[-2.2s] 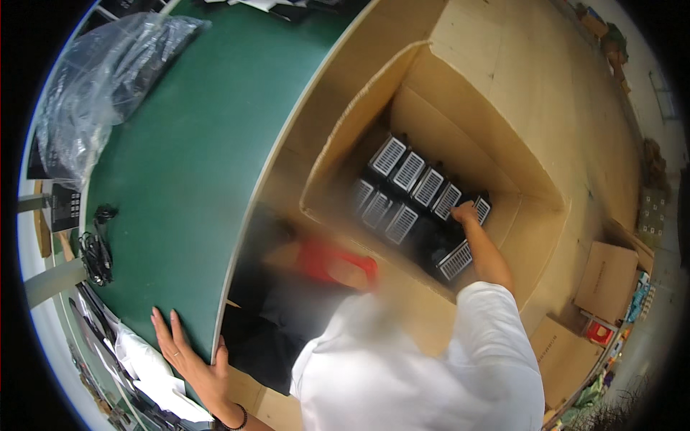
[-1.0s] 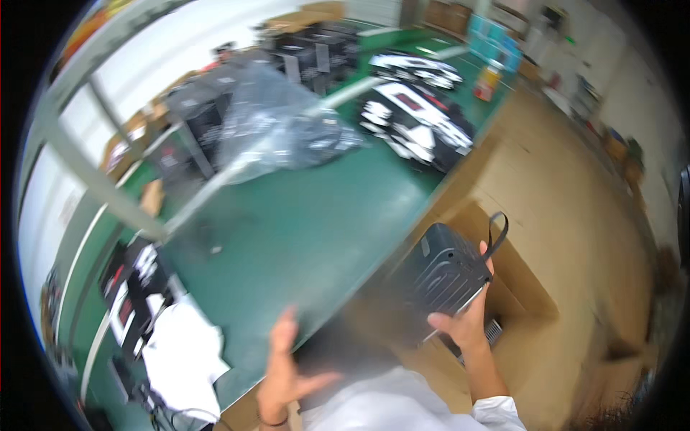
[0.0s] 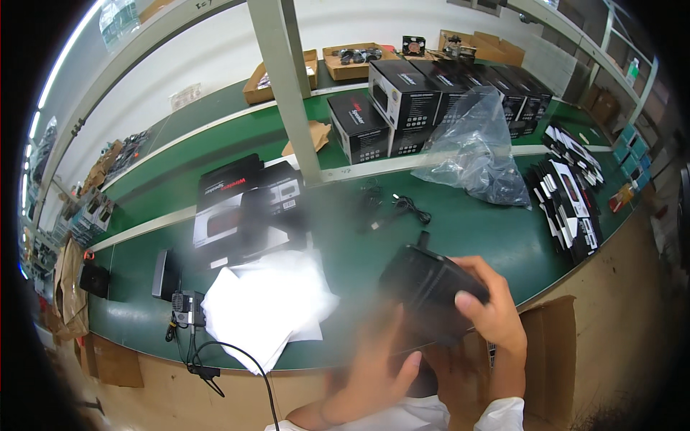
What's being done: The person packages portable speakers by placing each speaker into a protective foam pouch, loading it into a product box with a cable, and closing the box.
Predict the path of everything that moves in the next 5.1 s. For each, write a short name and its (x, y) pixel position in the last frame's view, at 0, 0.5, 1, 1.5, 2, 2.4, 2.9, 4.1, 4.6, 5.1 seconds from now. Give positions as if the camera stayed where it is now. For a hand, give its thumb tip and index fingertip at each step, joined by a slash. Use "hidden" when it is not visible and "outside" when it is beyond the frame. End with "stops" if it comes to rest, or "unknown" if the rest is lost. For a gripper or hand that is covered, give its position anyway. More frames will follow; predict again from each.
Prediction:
black portable speaker: (431, 293) (426, 294) (457, 298) (396, 291) (419, 285) (422, 290) (417, 294) (418, 291) (415, 291) (418, 275)
left hand: (413, 353)/(397, 307) (429, 366)/(415, 319) (467, 409)/(496, 377) (413, 335)/(362, 269) (382, 308)/(387, 279) (394, 319)/(396, 296) (393, 324)/(391, 298) (394, 321)/(405, 294) (392, 327)/(400, 300) (412, 306)/(361, 258)
right hand: (452, 299)/(453, 264) (475, 343)/(452, 294) (505, 336)/(483, 303) (392, 342)/(444, 312) (397, 338)/(461, 270) (391, 325)/(466, 298) (396, 336)/(418, 303) (395, 330)/(421, 301) (389, 328)/(415, 303) (419, 346)/(491, 303)

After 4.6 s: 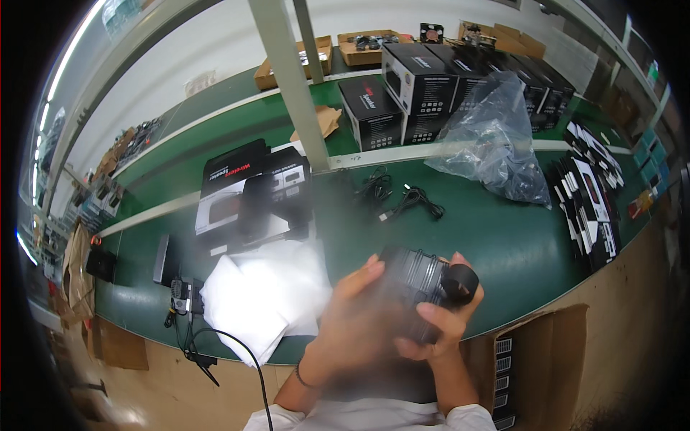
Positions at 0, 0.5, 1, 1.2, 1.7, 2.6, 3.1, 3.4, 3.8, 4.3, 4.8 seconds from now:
black portable speaker: (418, 291) (422, 279) (426, 273) (405, 273) (417, 266) stops
white foam pouch: (264, 296) (264, 296) (264, 296) (264, 296) (270, 287) (432, 338) (462, 359) (463, 357) (440, 388) (431, 379) (425, 382)
left hand: (385, 332)/(395, 304) (411, 308)/(359, 253) (314, 350)/(298, 332) (263, 326)/(242, 316) (299, 294)/(260, 273) (306, 338)/(260, 301) (408, 421)/(420, 384) (408, 412)/(414, 391) (435, 404)/(434, 379) (424, 401)/(429, 388) (393, 392)/(413, 387)
right hand: (383, 331)/(412, 308) (417, 351)/(496, 314) (437, 279)/(454, 221) (394, 269)/(419, 221) (344, 361)/(345, 346) (497, 363)/(541, 325) (491, 389)/(514, 369) (491, 388)/(513, 371) (425, 417)/(463, 398) (453, 398)/(471, 395) (463, 407)/(447, 397)

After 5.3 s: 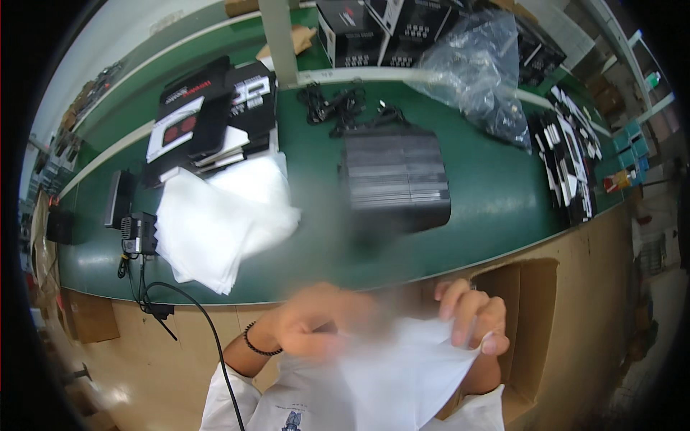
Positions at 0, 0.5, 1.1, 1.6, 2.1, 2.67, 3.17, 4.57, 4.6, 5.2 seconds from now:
white foam pouch: (408, 372) (432, 249) (429, 185) (447, 180) (442, 179) (415, 195) (402, 158) (431, 133) (433, 133) (438, 130)
left hand: (345, 353)/(347, 348) (343, 182)/(340, 177) (329, 164)/(330, 173) (350, 157)/(345, 167) (356, 212)/(346, 199) (346, 223)/(330, 192) (412, 243)/(348, 163) (415, 120)/(402, 97) (411, 119)/(401, 96) (413, 157)/(413, 141)
right hand: (487, 351)/(471, 346) (460, 159)/(456, 162) (406, 161)/(408, 148) (415, 173)/(416, 156) (413, 176)/(416, 158) (432, 185)/(435, 169) (475, 186)/(431, 165) (484, 98)/(484, 83) (485, 97)/(485, 84) (473, 80)/(475, 66)

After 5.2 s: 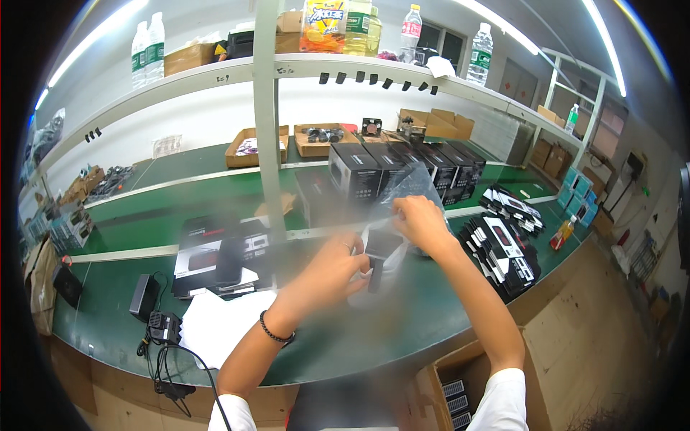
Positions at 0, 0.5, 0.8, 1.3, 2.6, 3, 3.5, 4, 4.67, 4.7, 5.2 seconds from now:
black and white speaker box: (507, 250) (507, 250) (507, 250) (511, 261) (450, 410) (449, 403) (446, 390) (482, 384) (491, 383) (491, 383) (487, 376)
left hand: (363, 283)/(361, 273) (372, 285)/(375, 280) (361, 278)/(368, 271) (388, 394)/(390, 387) (400, 407)/(374, 379) (418, 416)/(381, 372) outside/(395, 371) (454, 426)/(440, 350) (440, 388)/(435, 350) (438, 388)/(435, 350) (441, 374)/(441, 336)
right hand: (400, 224)/(400, 213) (370, 228)/(370, 221) (415, 216)/(416, 208) (508, 308)/(512, 291) (520, 409)/(538, 386) (511, 414)/(523, 380) unknown

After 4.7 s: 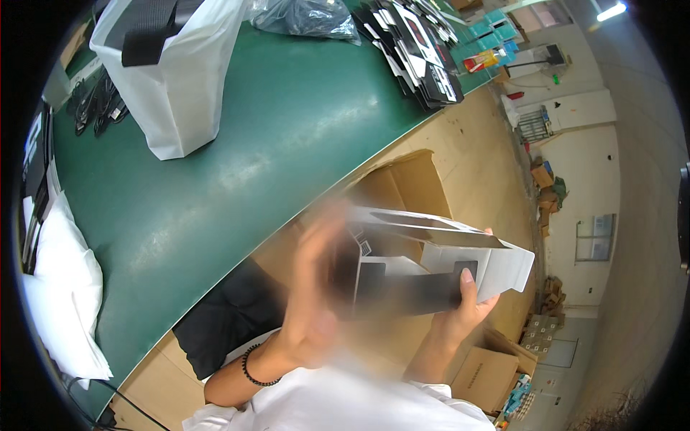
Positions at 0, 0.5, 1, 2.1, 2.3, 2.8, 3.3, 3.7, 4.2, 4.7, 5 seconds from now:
black portable speaker: (153, 26) (153, 26) (153, 26) (153, 26) (153, 26) (153, 26) (153, 26) (204, 35) hidden (145, 121) (214, 152)
white foam pouch: (176, 83) (176, 83) (176, 83) (176, 83) (176, 83) (176, 83) (176, 83) (203, 35) hidden (152, 118) (218, 150)
black and white speaker box: (431, 263) (427, 256) (426, 246) (441, 217) (426, 203) (322, 257) (176, 338) (163, 256) (199, 163) (272, 227) (212, 148)
left hand: (353, 288)/(331, 218) (353, 267)/(343, 193) (383, 278)/(425, 265) (385, 306)/(373, 160) (377, 345)/(382, 138) (278, 397)/(183, 276) outside/(129, 367) (206, 383)/(106, 292) (200, 240)/(122, 165) (161, 195)/(158, 185) (134, 202)/(129, 159)
right hand: (467, 270)/(493, 239) (506, 308)/(518, 249) (501, 285)/(504, 277) (550, 286)/(532, 216) (498, 262)/(467, 206) (459, 271)/(444, 164) (151, 162)/(104, 142) (262, 54)/(212, 19) unknown

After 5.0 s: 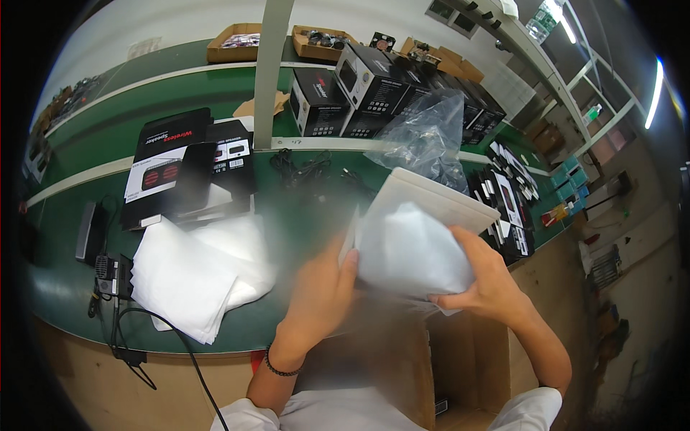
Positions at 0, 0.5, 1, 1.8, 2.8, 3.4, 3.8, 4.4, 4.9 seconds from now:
black portable speaker: (412, 254) (402, 267) (391, 265) (417, 265) (376, 250) (376, 250) (413, 259) (408, 263) (414, 260)
white foam pouch: (412, 254) (402, 267) (391, 265) (417, 265) (376, 250) (376, 250) (413, 259) (408, 263) (414, 260)
black and white speaker box: (420, 253) (415, 254) (414, 250) (411, 257) (408, 237) (406, 239) (418, 248) (403, 254) (420, 246)
coiled black USB cable: hidden hidden (302, 147) (483, 286) (389, 242) (403, 230) (535, 238) (532, 253) (530, 265)
left hand: (348, 256)/(347, 231) (346, 254)/(343, 226) (302, 155)/(295, 145) (389, 312)/(395, 272) (401, 303)/(405, 278) (397, 294)/(403, 265) (396, 301)/(396, 264) (380, 306)/(387, 260) (411, 301)/(408, 257)
right hand: (435, 297)/(451, 229) (415, 316)/(434, 237) (404, 312)/(428, 237) (472, 286)/(465, 274) (416, 266)/(403, 249) (417, 245)/(422, 221) (542, 260)/(546, 247) (451, 255)/(450, 249) (550, 281)/(561, 267)

